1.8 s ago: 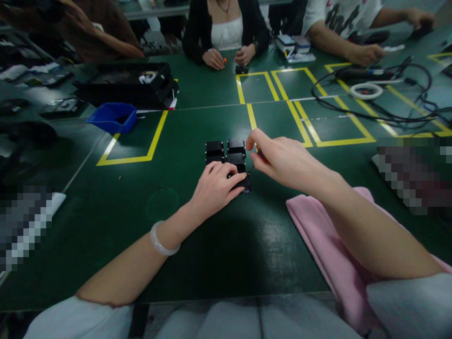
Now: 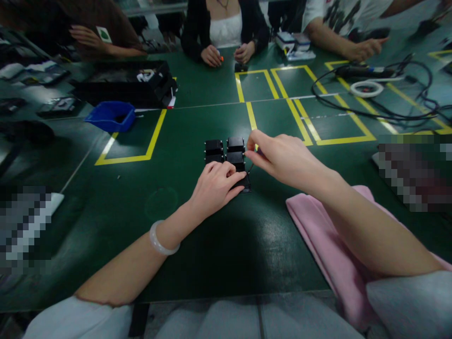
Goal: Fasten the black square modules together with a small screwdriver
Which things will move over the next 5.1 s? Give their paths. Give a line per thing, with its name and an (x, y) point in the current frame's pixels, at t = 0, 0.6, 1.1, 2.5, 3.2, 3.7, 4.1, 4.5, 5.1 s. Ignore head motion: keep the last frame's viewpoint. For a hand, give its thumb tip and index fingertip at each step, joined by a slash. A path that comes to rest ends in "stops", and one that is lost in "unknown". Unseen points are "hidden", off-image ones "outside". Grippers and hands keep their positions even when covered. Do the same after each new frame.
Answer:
left hand: (241, 186)/(244, 175) (240, 186)/(244, 175) (241, 186)/(244, 174) (240, 186)/(244, 175) (241, 186)/(244, 174) (242, 185)/(244, 174) (245, 182)/(243, 174) (250, 175)/(245, 169) (248, 171)/(244, 170)

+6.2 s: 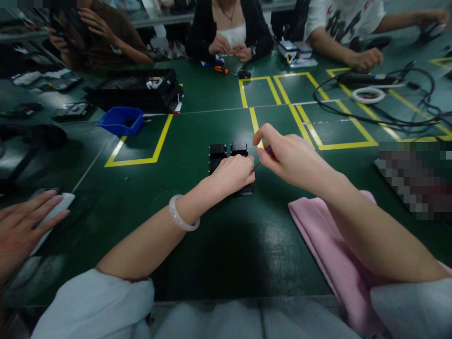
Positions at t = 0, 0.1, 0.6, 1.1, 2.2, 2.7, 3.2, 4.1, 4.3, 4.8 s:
small purple-handled screwdriver: (264, 156) (265, 154) (259, 148) (250, 148) (259, 143) (257, 147) (260, 148) (262, 149) stops
left hand: (252, 171)/(249, 171) (249, 167)/(246, 165) (207, 160)/(207, 157) (125, 171)/(122, 169) unknown
right hand: (261, 151)/(254, 143) (263, 147)/(255, 138) (258, 142)/(253, 136) (255, 137)/(257, 140) (266, 143)/(268, 141) (265, 147)/(265, 143) (270, 140)/(266, 144) (272, 136)/(268, 143) stops

